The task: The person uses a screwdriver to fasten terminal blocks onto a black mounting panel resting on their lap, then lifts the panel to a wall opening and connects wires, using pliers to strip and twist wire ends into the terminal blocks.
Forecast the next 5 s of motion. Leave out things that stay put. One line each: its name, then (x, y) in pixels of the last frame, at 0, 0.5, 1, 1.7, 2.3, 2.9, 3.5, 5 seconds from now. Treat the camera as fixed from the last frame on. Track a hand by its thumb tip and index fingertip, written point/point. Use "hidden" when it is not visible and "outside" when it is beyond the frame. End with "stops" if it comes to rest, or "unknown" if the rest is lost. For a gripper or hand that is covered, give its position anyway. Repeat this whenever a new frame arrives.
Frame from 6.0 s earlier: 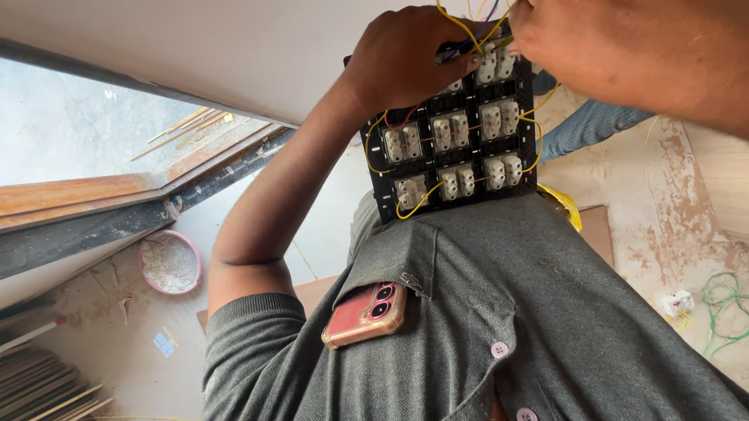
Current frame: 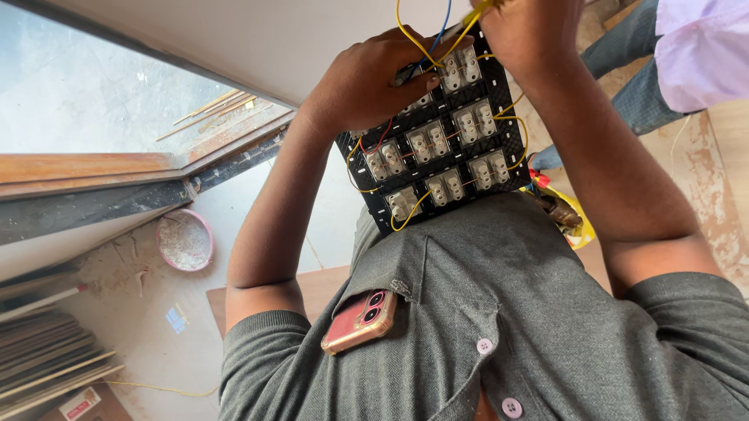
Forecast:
black switch panel with white terminal blocks: (428, 140) (431, 139) (445, 146) (438, 144) (436, 146) stops
yellow screwdriver: hidden hidden (595, 73) (579, 81) (623, 86) (582, 79) (589, 73) (559, 70)
dark-handled pliers: (408, 74) (409, 69) (442, 68) (434, 67) (437, 74) stops
yellow wire: hidden hidden (582, 15) (569, 19) (566, 22) (578, 21) (577, 18) (551, 24)
left hand: (438, 76)/(441, 52) (437, 76)/(454, 25) (458, 97)/(508, 42) (444, 91)/(492, 35) (442, 96)/(495, 45) (449, 95)/(499, 41) (446, 95)/(497, 39) (451, 96)/(501, 46)

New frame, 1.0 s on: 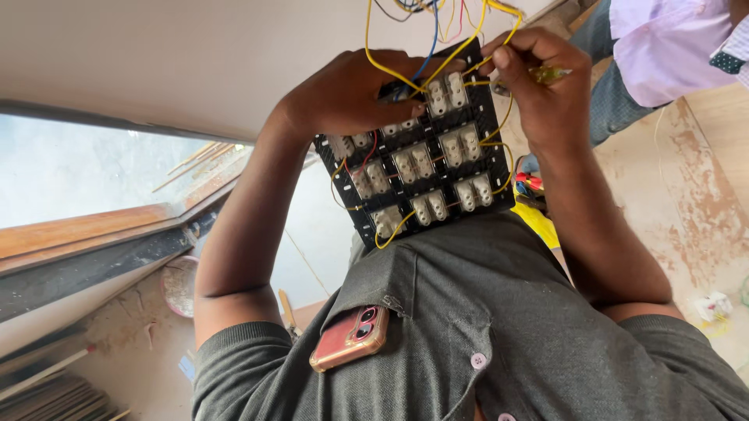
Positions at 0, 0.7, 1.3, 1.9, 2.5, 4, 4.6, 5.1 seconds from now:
yellow screwdriver: (536, 76) (523, 86) (561, 85) (527, 83) (530, 77) (490, 82) (461, 111) hidden
yellow wire: (513, 29) (502, 34) (500, 37) (511, 34) (509, 32) (474, 45) hidden hidden
right hand: (498, 51)/(494, 49) (480, 64)/(482, 59) (516, 66)/(534, 59) (478, 66)/(487, 77) (476, 62)/(488, 80) (508, 107)/(491, 90) (495, 107)/(473, 105) unknown

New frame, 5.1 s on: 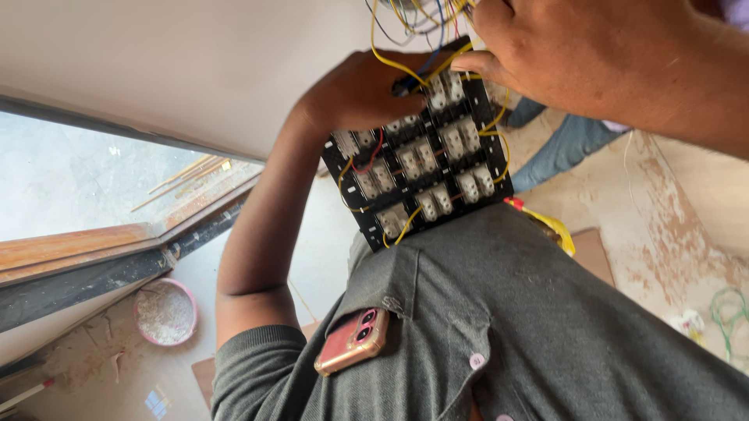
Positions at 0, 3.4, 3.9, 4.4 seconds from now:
dark-handled pliers: (406, 85) (406, 85) (415, 82) (423, 88)
left hand: (417, 105)/(451, 47) (415, 103)/(455, 55) (426, 101)/(455, 54) (428, 103)/(465, 55)

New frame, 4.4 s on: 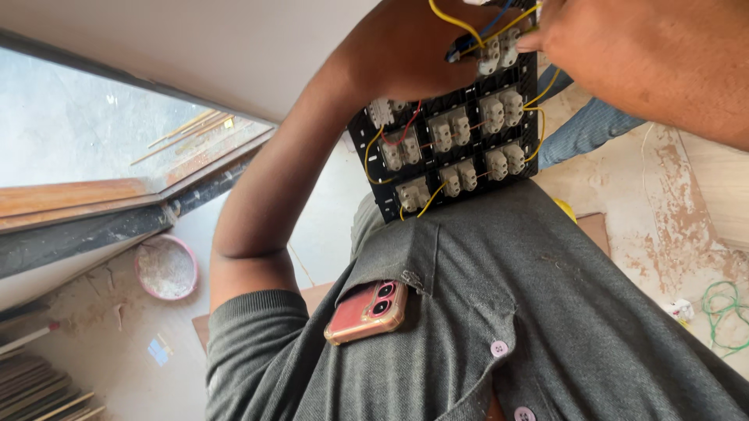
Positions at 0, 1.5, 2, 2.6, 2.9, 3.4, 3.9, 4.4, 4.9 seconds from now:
black switch panel with white terminal blocks: (448, 130) (440, 126) (441, 127) (442, 128) (444, 127) (441, 141) (439, 137) (472, 136) (501, 145)
yellow screwdriver: hidden (552, 88) (545, 102) (535, 101) (531, 100) (697, 25) outside outside (725, 75)
dark-handled pliers: (460, 49) (436, 45) (442, 47) (444, 49) (445, 52) (427, 86) (420, 78) (454, 74) (478, 75)
yellow wire: hidden hidden hidden hidden hidden hidden outside outside (699, 7)
left hand: (464, 66)/(512, 14) (445, 65)/(491, 8) (449, 66)/(502, 9) (445, 67)/(491, 16) (454, 69)/(500, 15) (438, 95)/(489, 31) (435, 91)/(478, 17) (468, 82)/(515, 12) (493, 88)/(513, 36)
right hand: (545, 46)/(606, 23) (579, 104)/(576, 87) (553, 130)/(582, 99) (551, 127)/(559, 74) (565, 121)/(570, 95) (665, 5)/(696, 2) outside outside (703, 51)/(732, 45)

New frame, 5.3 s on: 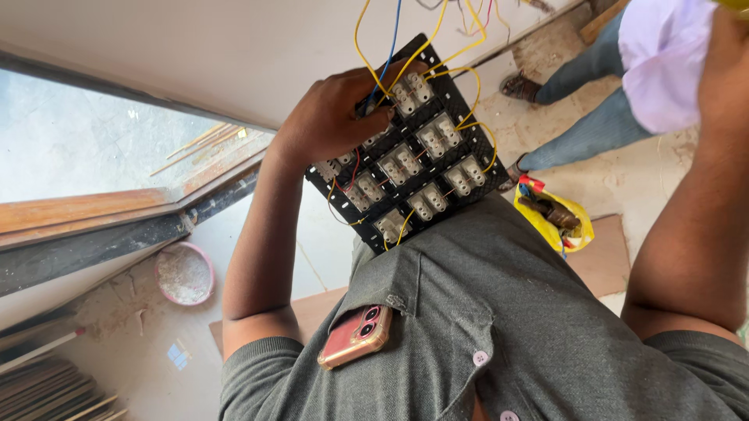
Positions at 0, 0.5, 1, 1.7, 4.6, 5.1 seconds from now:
black switch panel with white terminal blocks: (399, 163) (382, 169) (394, 156) (375, 171) hidden (371, 184)
yellow screwdriver: (730, 3) (481, 111) (487, 100) (459, 121) (432, 146) (445, 164)
dark-handled pliers: (369, 105) (355, 114) (369, 100) (356, 111) hidden (358, 120)
yellow wire: (515, 55) (474, 77) (487, 72) (477, 84) (457, 99) (453, 100)
left hand: (391, 116)/(383, 98) (368, 127)/(368, 99) (386, 110)/(382, 89) (364, 124)/(393, 79) unknown
right hand: (673, 31)/(698, 17) (465, 121)/(469, 108) (472, 111)/(473, 101) (443, 132)/(457, 128) (428, 156)/(438, 133) (463, 175)/(461, 169)

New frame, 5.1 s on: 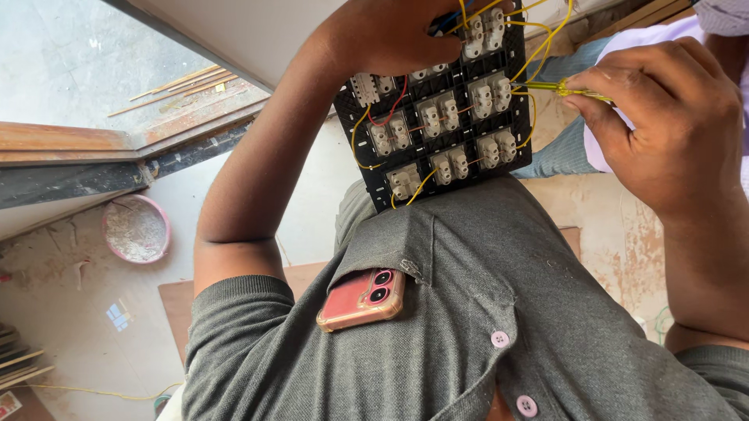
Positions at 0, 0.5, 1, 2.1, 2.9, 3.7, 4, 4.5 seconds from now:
black switch panel with white terminal blocks: (438, 115) (428, 115) (433, 115) (449, 109) (460, 110) (443, 116) stops
yellow screwdriver: (564, 88) (532, 91) (543, 85) (576, 81) (576, 77) (556, 91) (551, 86) (524, 92)
dark-handled pliers: (445, 25) (434, 24) (444, 24) (457, 19) (463, 17) (448, 24) (462, 29) (460, 21)
left hand: (451, 46)/outside (444, 46)/(455, 9) (447, 49)/(491, 2) (470, 40)/(469, 19) (473, 46)/outside (457, 47)/(478, 14) (467, 51)/(474, 22) (462, 46)/(473, 18)
right hand: (582, 106)/(590, 93) (536, 105)/(551, 84) (540, 115)/(578, 74) (566, 105)/(615, 59) (568, 104)/(625, 62) (566, 108)/(601, 77) (565, 107)/(611, 96) (556, 96)/(580, 90)

